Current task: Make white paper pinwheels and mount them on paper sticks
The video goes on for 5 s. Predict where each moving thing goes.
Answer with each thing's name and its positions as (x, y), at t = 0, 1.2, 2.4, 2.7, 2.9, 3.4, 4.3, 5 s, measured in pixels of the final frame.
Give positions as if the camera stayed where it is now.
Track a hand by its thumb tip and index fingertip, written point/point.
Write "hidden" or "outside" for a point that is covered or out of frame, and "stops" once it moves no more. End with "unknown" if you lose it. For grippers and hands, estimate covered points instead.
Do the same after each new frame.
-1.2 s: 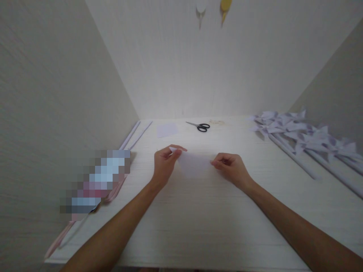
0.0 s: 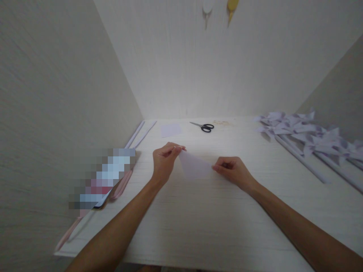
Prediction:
white paper square: (195, 166) (191, 169) (199, 179) (200, 178) (201, 179) (201, 179) (190, 167) (200, 165)
left hand: (182, 145)/(186, 151) (182, 145)/(182, 153) (191, 152)/(190, 162) (195, 152)/(197, 159) (205, 161)/(202, 163) (175, 140)/(185, 148) (188, 146)/(189, 152) (190, 148)/(191, 152)
right hand: (212, 167)/(217, 173) (211, 173)/(223, 178) (202, 172)/(205, 180) (203, 171)/(209, 181) (204, 171)/(212, 182) (205, 172)/(211, 182) (205, 168)/(207, 180) (215, 157)/(216, 164)

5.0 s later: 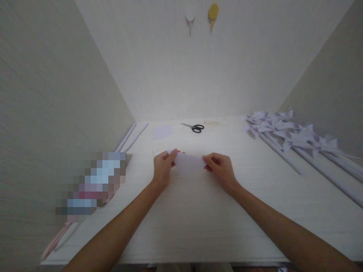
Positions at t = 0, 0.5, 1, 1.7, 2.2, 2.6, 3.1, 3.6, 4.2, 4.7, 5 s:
white paper square: (189, 164) (206, 194) (227, 157) (206, 165) (189, 165) (185, 167) (185, 167) (186, 161) (194, 162) stops
left hand: (178, 149)/(180, 153) (205, 175)/(205, 181) (203, 178)/(199, 184) (199, 163)/(198, 169) (182, 154)/(181, 158) (173, 148)/(178, 152) (172, 147)/(177, 151) (170, 147)/(180, 151) (185, 153)/(188, 159) (186, 153)/(190, 156) (184, 153)/(188, 155)
right hand: (203, 156)/(204, 163) (199, 161)/(209, 168) (236, 137)/(243, 149) (215, 146)/(218, 152) (199, 162)/(202, 166) (198, 170)/(195, 163) (197, 172)/(194, 163) (200, 164)/(196, 169) (202, 160)/(200, 164) (204, 156)/(201, 160) (204, 157)/(201, 159)

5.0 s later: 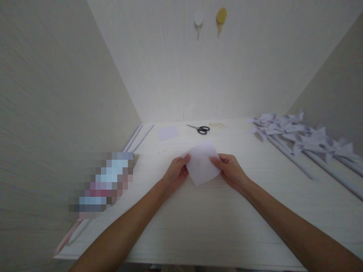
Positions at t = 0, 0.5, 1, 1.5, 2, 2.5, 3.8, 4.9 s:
white paper square: (202, 163) (196, 161) (195, 160) (192, 159) (198, 164) (194, 159) (200, 163) (200, 165)
left hand: (191, 154)/(195, 157) (180, 148)/(185, 152) (182, 149)/(183, 154) (189, 154)/(189, 152) (196, 159)/(193, 160) (196, 161)/(195, 163) (201, 166)/(199, 165) (202, 165)/(204, 165)
right hand: (211, 159)/(208, 161) (209, 166)/(208, 161) (206, 166)/(211, 167) (210, 162)/(211, 170) (204, 176)/(203, 174) (197, 167)/(201, 168) (201, 176)/(199, 166) (200, 165)/(201, 160)

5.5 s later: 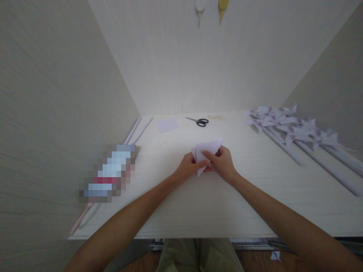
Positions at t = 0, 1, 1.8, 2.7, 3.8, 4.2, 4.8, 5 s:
white paper square: (205, 153) (204, 152) (203, 153) (202, 152) (204, 152) (205, 153) (198, 144) (197, 144)
left hand: (210, 161)/(210, 159) (212, 166)/(211, 159) (208, 159)/(208, 156) (207, 158)/(207, 152) (208, 158)/(208, 154) (208, 158)/(209, 155) (192, 146)/(189, 145) (191, 146)/(187, 142)
right hand: (203, 151)/(206, 151) (211, 145)/(211, 153) (205, 152)/(206, 150) (216, 142)/(216, 141) (218, 141)/(221, 144) (220, 140)/(223, 147) (213, 143)/(215, 147) (213, 146)/(211, 143)

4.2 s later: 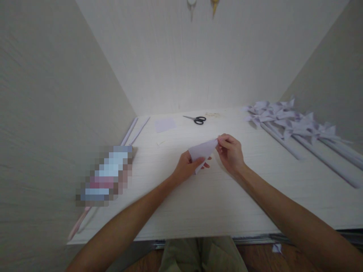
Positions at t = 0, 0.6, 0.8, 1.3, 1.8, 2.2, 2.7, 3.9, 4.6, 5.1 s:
white paper square: (202, 151) (195, 142) (195, 143) (193, 143) (195, 146) (195, 147) (194, 147) (190, 146) stops
left hand: (206, 157)/(207, 153) (190, 145)/(187, 144) (189, 145)/(185, 140) (184, 143)/(183, 141) (184, 142)/(183, 145) (182, 141)/(183, 141) (180, 142)/(179, 144) (175, 137)/(175, 139) (175, 137)/(176, 136) (174, 136)/(176, 136)
right hand: (217, 137)/(221, 144) (210, 141)/(213, 145) (210, 144)/(209, 141) (209, 152)/(205, 148) (214, 141)/(216, 144) (213, 141)/(219, 145) (210, 141)/(216, 146) (208, 143)/(213, 147) stops

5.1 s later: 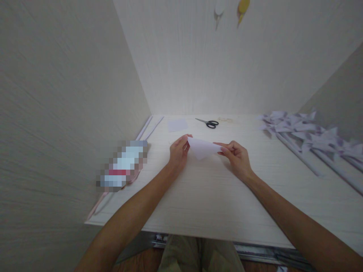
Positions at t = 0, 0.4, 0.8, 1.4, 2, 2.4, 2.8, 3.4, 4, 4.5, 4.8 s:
white paper square: (202, 148) (202, 148) (203, 148) (205, 149) (206, 150) (206, 149) (207, 150) (210, 151) (214, 154) stops
left hand: (188, 137)/(190, 137) (188, 137)/(189, 137) (189, 137)/(189, 137) (189, 138)/(189, 140) (190, 140)/(191, 141) (191, 139)/(196, 139) (192, 140)/(199, 142) (194, 142)/(201, 144) (201, 144)/(207, 145) stops
right hand: (221, 148)/(226, 152) (221, 148)/(226, 152) (222, 147)/(227, 151) (224, 146)/(227, 149) (224, 146)/(227, 149) (224, 145)/(227, 148) (226, 144)/(228, 147) (224, 144)/(219, 144) (229, 142)/(220, 143) (232, 139)/(223, 144) (232, 139)/(223, 144)

